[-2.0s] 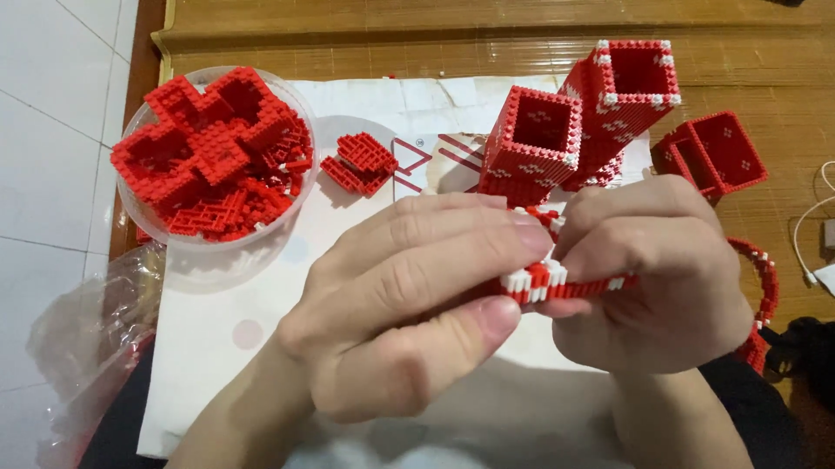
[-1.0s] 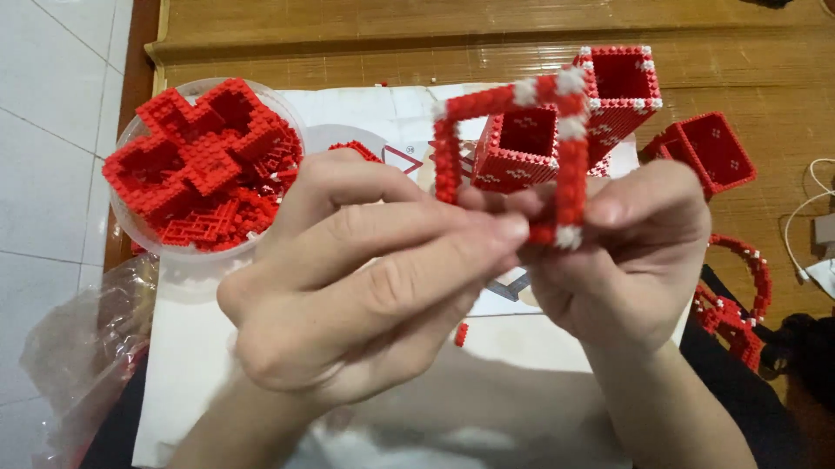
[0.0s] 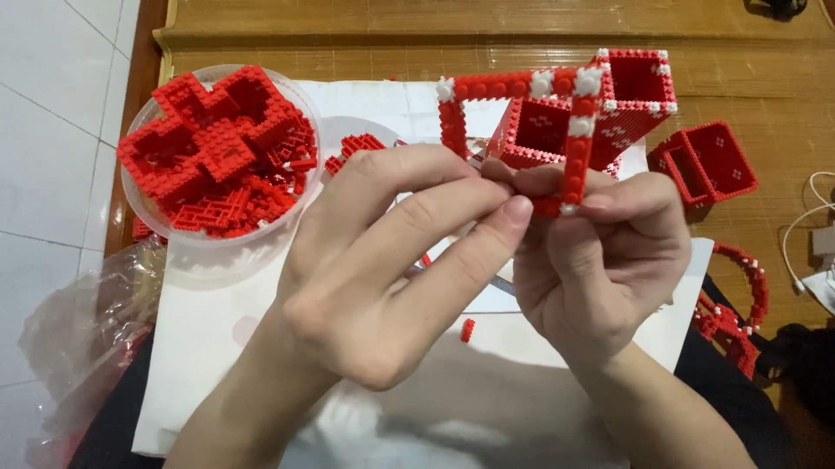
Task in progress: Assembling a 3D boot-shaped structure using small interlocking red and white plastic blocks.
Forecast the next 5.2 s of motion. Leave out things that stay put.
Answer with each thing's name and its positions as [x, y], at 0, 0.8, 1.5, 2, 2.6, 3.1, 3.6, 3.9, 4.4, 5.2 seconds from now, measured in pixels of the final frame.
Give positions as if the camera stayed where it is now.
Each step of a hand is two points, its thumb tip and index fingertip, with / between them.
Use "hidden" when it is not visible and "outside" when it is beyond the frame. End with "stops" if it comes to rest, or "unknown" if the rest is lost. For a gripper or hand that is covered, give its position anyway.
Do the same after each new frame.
red and white square block frame: [518, 143] [522, 164] [499, 163] [499, 148] [511, 110] [520, 127] [598, 251] [541, 168] [529, 196] [558, 121]
left hand: [497, 213]/[512, 200] [508, 253]/[520, 238] [485, 251]/[493, 240] [498, 212]/[501, 222] [499, 194]/[457, 75] [496, 189]/[479, 122] [493, 280]/[533, 272] [510, 246]/[441, 164] [492, 180]/[516, 165] [534, 151]/[545, 89]
right hand: [576, 225]/[587, 211] [583, 248]/[603, 237] [574, 236]/[590, 227] [570, 213]/[582, 205] [555, 162]/[582, 102] [529, 176]/[585, 145] [585, 234]/[588, 202] [554, 218]/[575, 158] [527, 236]/[526, 200] [541, 202]/[606, 61]

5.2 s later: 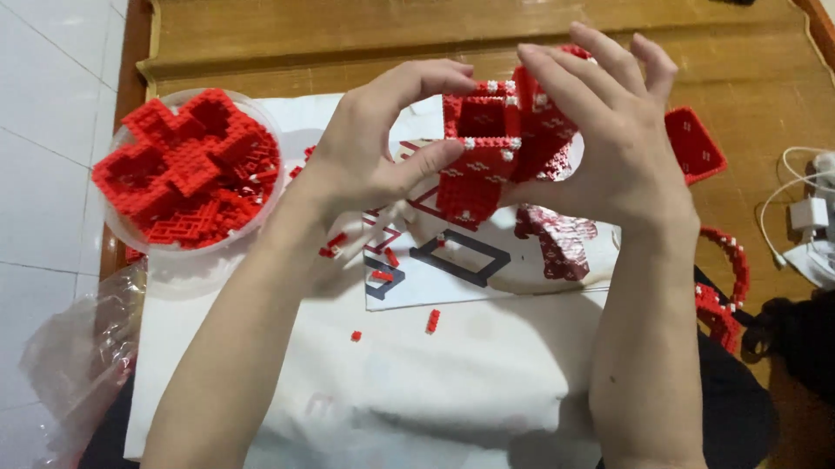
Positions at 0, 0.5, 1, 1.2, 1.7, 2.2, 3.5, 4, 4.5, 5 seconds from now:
red and white square block frame: [483, 115] [483, 119] [482, 118] [480, 116] [481, 117] [448, 97] [478, 164] [478, 197] [532, 286] [532, 337]
shorter red and white block boot: [475, 176] [475, 176] [475, 176] [475, 176] [472, 177] [457, 202] [477, 257] [483, 295] [494, 338] [494, 344]
left hand: [465, 143]/[469, 88] [466, 140]/[478, 78] [465, 118]/[479, 78] [460, 114]/[479, 96] [488, 191]/[485, 87] [464, 197]/[441, 74] [463, 329]/[441, 168] [480, 368]/[452, 207] [356, 456]/[479, 282] [424, 433]/[470, 220]
right hand: [488, 191]/[524, 58] [506, 179]/[498, 105] [491, 141]/[497, 89] [492, 147]/[495, 97] [495, 143]/[494, 93] [440, 255]/[513, 82] [480, 243]/[513, 164] [488, 251]/[517, 194] [561, 327]/[608, 346] [569, 374]/[582, 358]

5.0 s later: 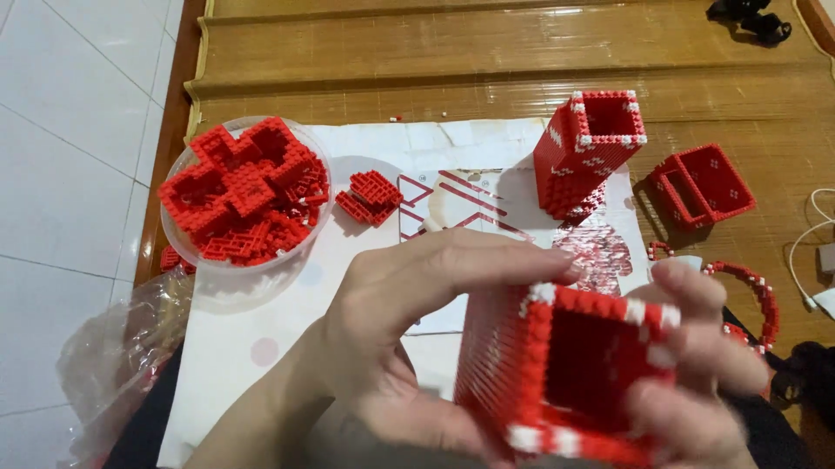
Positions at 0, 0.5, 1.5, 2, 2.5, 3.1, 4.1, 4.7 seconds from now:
red and white square block frame: [598, 373] [571, 231] [525, 226] [523, 232] [524, 230] [478, 267] [477, 287] [550, 314]
shorter red and white block boot: [548, 375] [551, 329] [514, 304] [515, 314] [517, 309] [535, 280] [520, 189] [517, 210]
left hand: [510, 460]/[546, 259] [512, 421]/[515, 245] [513, 370]/[515, 250] [502, 372]/[495, 261] [505, 361]/[494, 268] [508, 313]/[526, 217] [422, 324]/[491, 254] [515, 327]/[518, 297]
right hand: [624, 410]/[640, 396] [646, 400]/[674, 131] [504, 350]/[625, 185] [496, 355]/[575, 216] [627, 463]/[644, 146] [497, 331]/[530, 206] [537, 215]/[562, 161] [559, 316]/[569, 300]

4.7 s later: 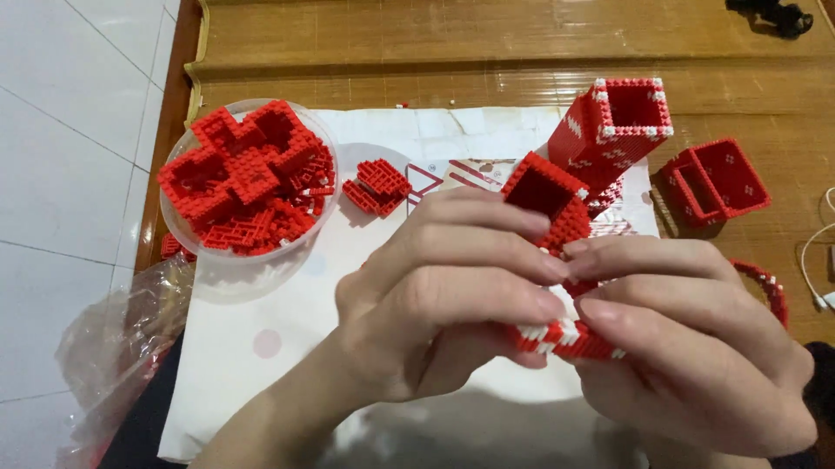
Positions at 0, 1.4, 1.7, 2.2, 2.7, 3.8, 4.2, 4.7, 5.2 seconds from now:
red and white square block frame: [574, 319] [464, 228] [454, 216] [474, 238] [482, 287] [482, 203] [491, 203] [523, 235] [496, 258]
shorter red and white block boot: [545, 206] [559, 220] [551, 285] [565, 304] [571, 310] [529, 290] [523, 298] [535, 309] [530, 284]
left hand: [541, 335]/[544, 302] [470, 259]/[460, 246] [452, 290]/[447, 269] [443, 299]/[457, 269] [474, 358]/[476, 270] [425, 190]/[465, 234] [429, 171]/[467, 248] [493, 259]/[513, 204] [490, 291]/[528, 192]
right hand: [580, 319]/[592, 303] [533, 254]/[563, 169] [551, 394]/[562, 214] [579, 403]/[576, 229] [593, 410]/[590, 232] [572, 356]/[585, 197] [570, 356]/[569, 189] [571, 344]/[550, 184] [524, 333]/[542, 211]

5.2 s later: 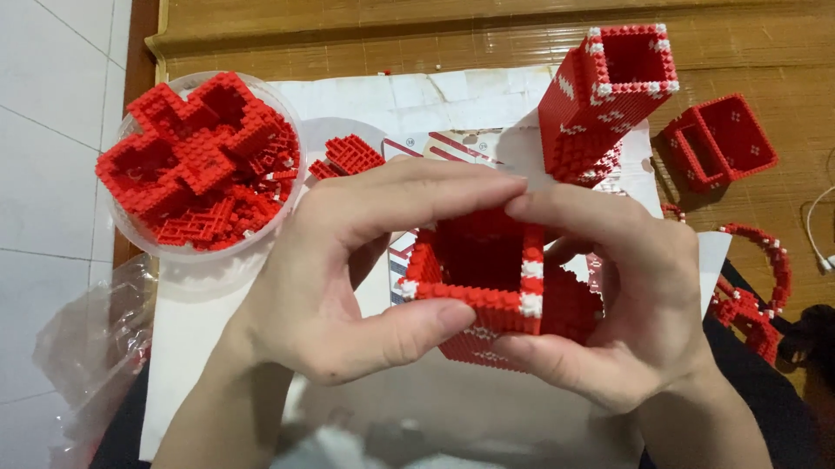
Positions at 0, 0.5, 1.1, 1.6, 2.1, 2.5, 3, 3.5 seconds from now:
red and white square block frame: [476, 261] [516, 231] [540, 217] [543, 247] [536, 254] [544, 259] [551, 240] [536, 229]
shorter red and white block boot: [511, 306] [519, 320] [528, 329] [529, 344] [515, 359] [518, 371] [544, 363] [537, 348]
left hand: [467, 306]/[511, 183] [485, 453]/[541, 220] [479, 431]/[501, 244] [514, 414]/[521, 287] [479, 347]/[515, 286] [479, 389]/[523, 295] [483, 325]/[577, 245] [511, 361]/[543, 237]
right hand: [512, 342]/[530, 200] [545, 315]/[554, 189] [664, 376]/[578, 171] [555, 366]/[593, 251] [542, 399]/[611, 279] [551, 383]/[607, 306] [601, 351]/[613, 253] [557, 417]/[582, 251]

